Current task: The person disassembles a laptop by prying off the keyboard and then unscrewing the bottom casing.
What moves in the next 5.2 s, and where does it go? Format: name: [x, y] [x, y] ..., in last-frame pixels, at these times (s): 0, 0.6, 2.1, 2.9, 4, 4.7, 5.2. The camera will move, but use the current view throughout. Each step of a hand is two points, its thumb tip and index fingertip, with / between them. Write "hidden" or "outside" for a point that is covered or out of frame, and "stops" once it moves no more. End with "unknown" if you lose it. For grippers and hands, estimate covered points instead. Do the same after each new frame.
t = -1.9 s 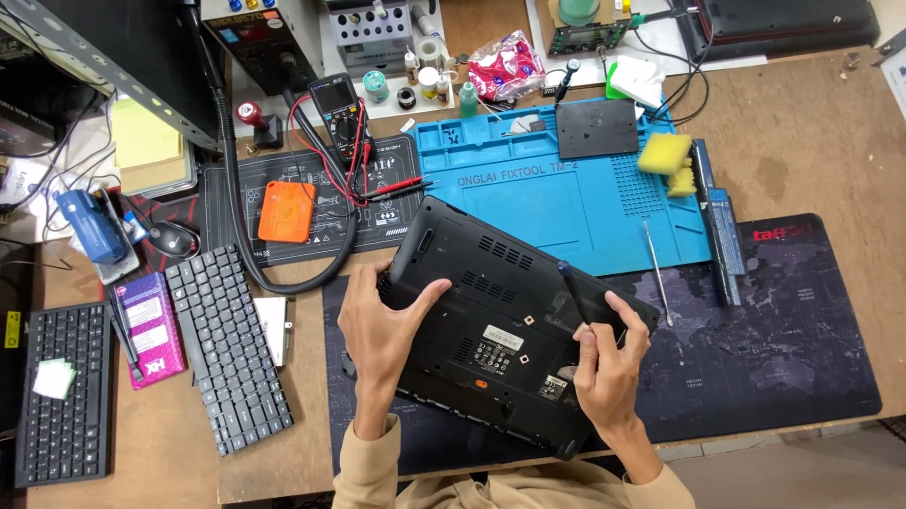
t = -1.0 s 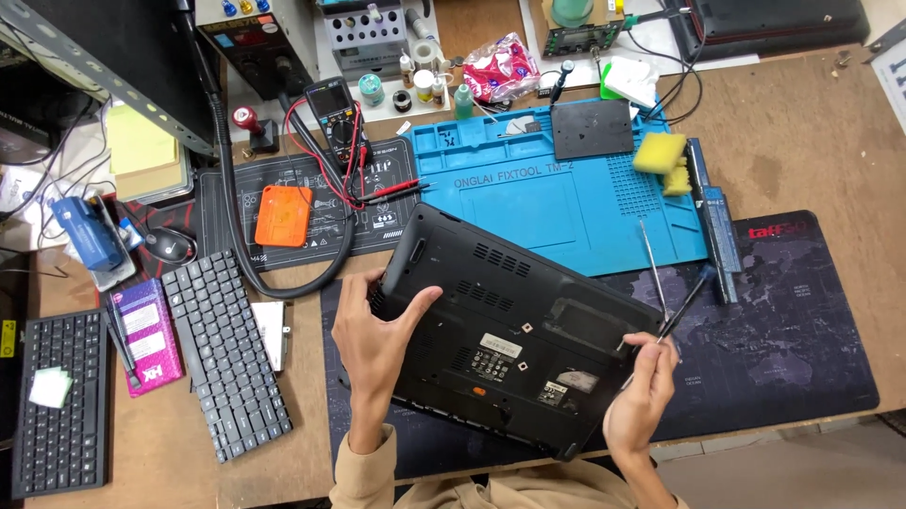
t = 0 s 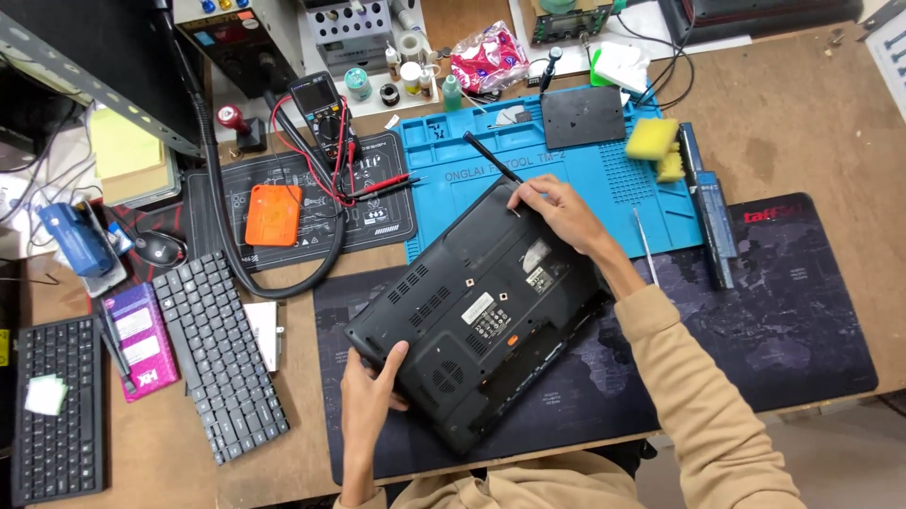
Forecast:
dark-handled screwdriver: [510, 174] [526, 164] [575, 183] [552, 168] [554, 167] [555, 172] [448, 195]
left hand: [402, 345]/[384, 348] [390, 340]/[380, 385] [565, 199]/[587, 163] [560, 191]/[542, 187] [562, 187]/[567, 185] [564, 202]/[556, 168] [463, 195]/[466, 188]
right hand: [520, 188]/[510, 207] [536, 183]/[519, 196] [558, 189]/[595, 166] [545, 172]/[567, 155] [554, 171]/[558, 157] [561, 173]/[571, 159] [532, 219]/[527, 201]

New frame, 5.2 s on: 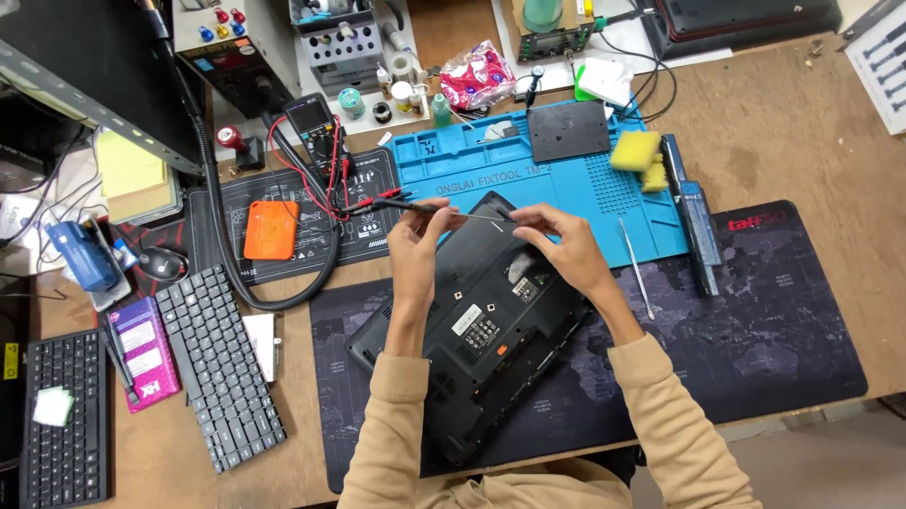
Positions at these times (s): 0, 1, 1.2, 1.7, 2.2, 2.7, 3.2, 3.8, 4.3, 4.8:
black laptop: [474, 324] [474, 324] [474, 324] [474, 324] [474, 324] [470, 324] [456, 308] [457, 302] [465, 300] [464, 299]
dark-handled screwdriver: [433, 209] [362, 262] [369, 261] [423, 236] [557, 240] [565, 249] [562, 276] [557, 245] [492, 238] [489, 244]
left hand: [448, 209]/[450, 201] [372, 261]/[371, 250] [378, 261]/[379, 248] [439, 240]/[440, 213] [380, 342]/[326, 324] [370, 369]/[347, 352] [359, 297]/[338, 287] [349, 301]/[341, 277] [345, 319]/[343, 298] [345, 321]/[346, 301]
right hand: [515, 231]/[510, 214] [434, 143]/[434, 143] [441, 140]/[431, 138] [444, 254]/[430, 232] [555, 249]/[559, 247] [566, 260]/[566, 276] [564, 292]/[565, 300] [561, 271]/[548, 246] [488, 246]/[485, 220] [487, 255]/[510, 217]

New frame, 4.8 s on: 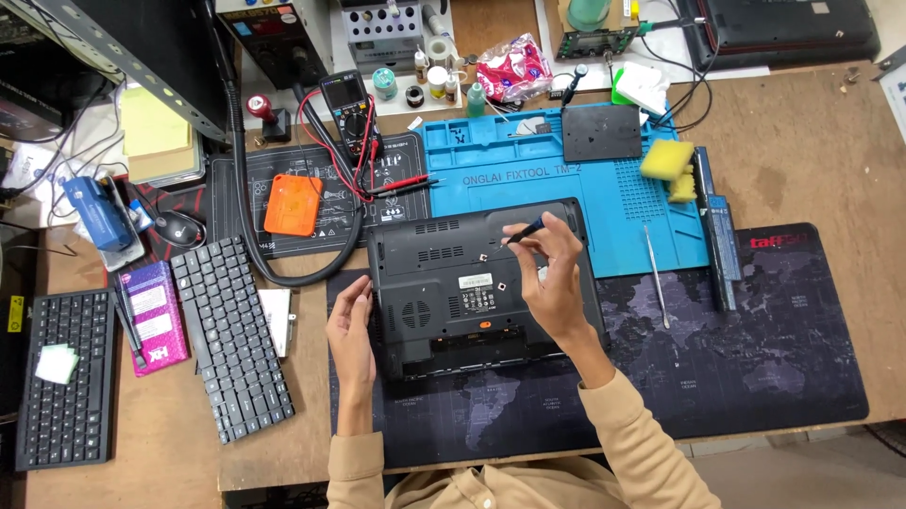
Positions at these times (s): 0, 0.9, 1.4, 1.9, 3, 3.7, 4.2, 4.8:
dark-handled screwdriver: [521, 235] [486, 219] [489, 214] [485, 219] [488, 227] [409, 248] [394, 255] [403, 260]
left hand: [363, 300]/[365, 279] [485, 238]/[507, 228] [500, 238]/[512, 224] [493, 231]/[500, 229] [496, 246]/[488, 234] [406, 250]/[405, 240] [398, 257]/[397, 246] [406, 261]/[408, 252]
right hand: [516, 245]/[547, 209] [481, 225]/[483, 219] [495, 217]/[497, 206] [491, 222]/[496, 210] [496, 219]/[493, 208] [490, 245]/[481, 222] [473, 227]/[469, 222] [454, 136]/[454, 135]

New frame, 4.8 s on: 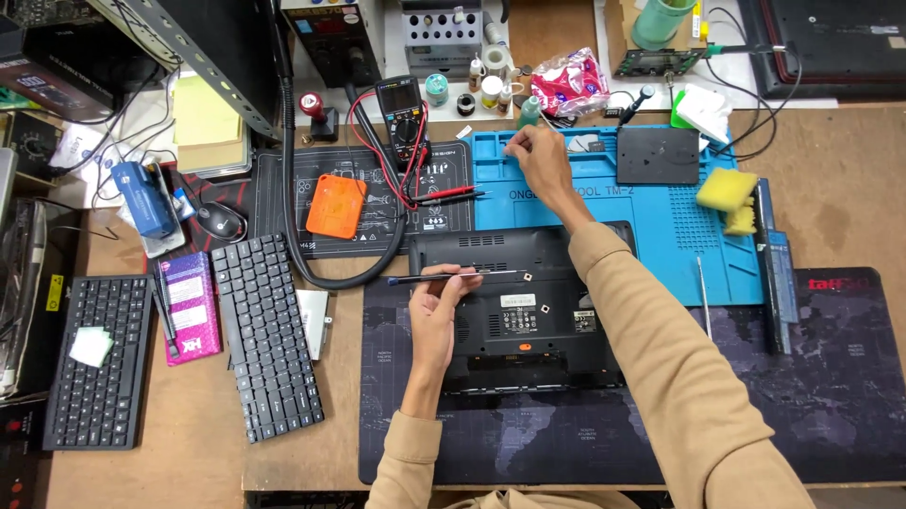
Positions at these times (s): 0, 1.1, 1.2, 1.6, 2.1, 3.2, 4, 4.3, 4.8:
dark-handled screwdriver: [453, 276] [560, 280] [571, 284] [550, 273] [474, 260] [489, 270] [487, 266] [491, 267] [494, 282]
thin metal pry tool: [705, 298] [709, 305] [711, 306] [691, 308] [626, 317] [544, 300] [541, 299] [541, 304] [543, 311]
left hand: [456, 277]/[457, 268] [563, 282]/[574, 274] [576, 284]/[586, 278] [552, 274]/[563, 265] [488, 269]/[502, 255] [512, 272]/[509, 240] [509, 274]/[507, 241] [516, 283]/[511, 239] [504, 289]/[521, 257]
right hand: [507, 149]/[507, 149] [696, 304]/[704, 290] [704, 311]/[716, 294] [695, 316]/[680, 303] [632, 317]/[627, 311] [562, 315]/[542, 308] [556, 314]/[539, 303] [551, 319]/[543, 306] [544, 320]/[544, 313]

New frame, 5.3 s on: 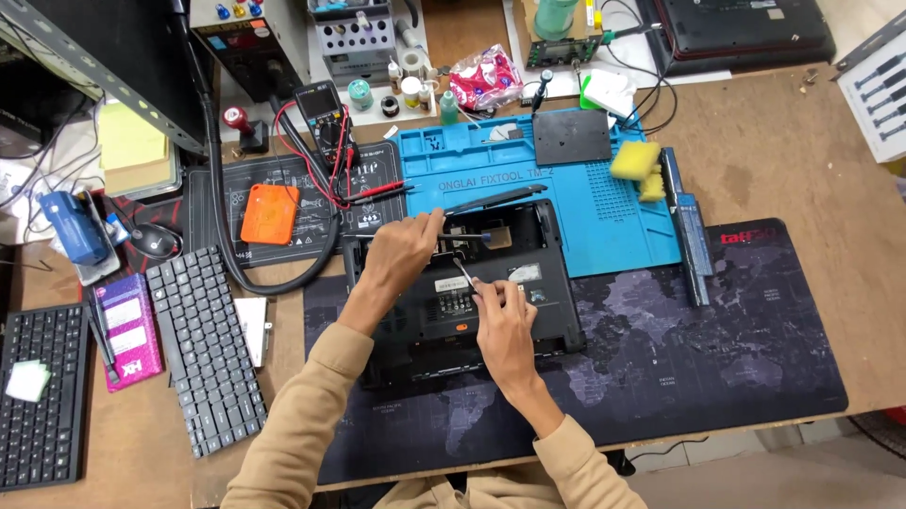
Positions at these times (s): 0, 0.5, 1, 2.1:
dark-handled screwdriver: [429, 238] [426, 239] [425, 267] [430, 270]
thin metal pry tool: [471, 283] [474, 288] [480, 291] [540, 270]
black vented laptop access panel: [456, 208] [451, 214] [445, 228] [444, 229]
left hand: [427, 224]/[435, 216] [427, 223]/[433, 217] [446, 250]/[440, 240] [444, 252]/[443, 241]
right hand: [475, 297]/[475, 289] [477, 297]/[479, 284] [480, 298]/[481, 285] [545, 282]/[547, 264]

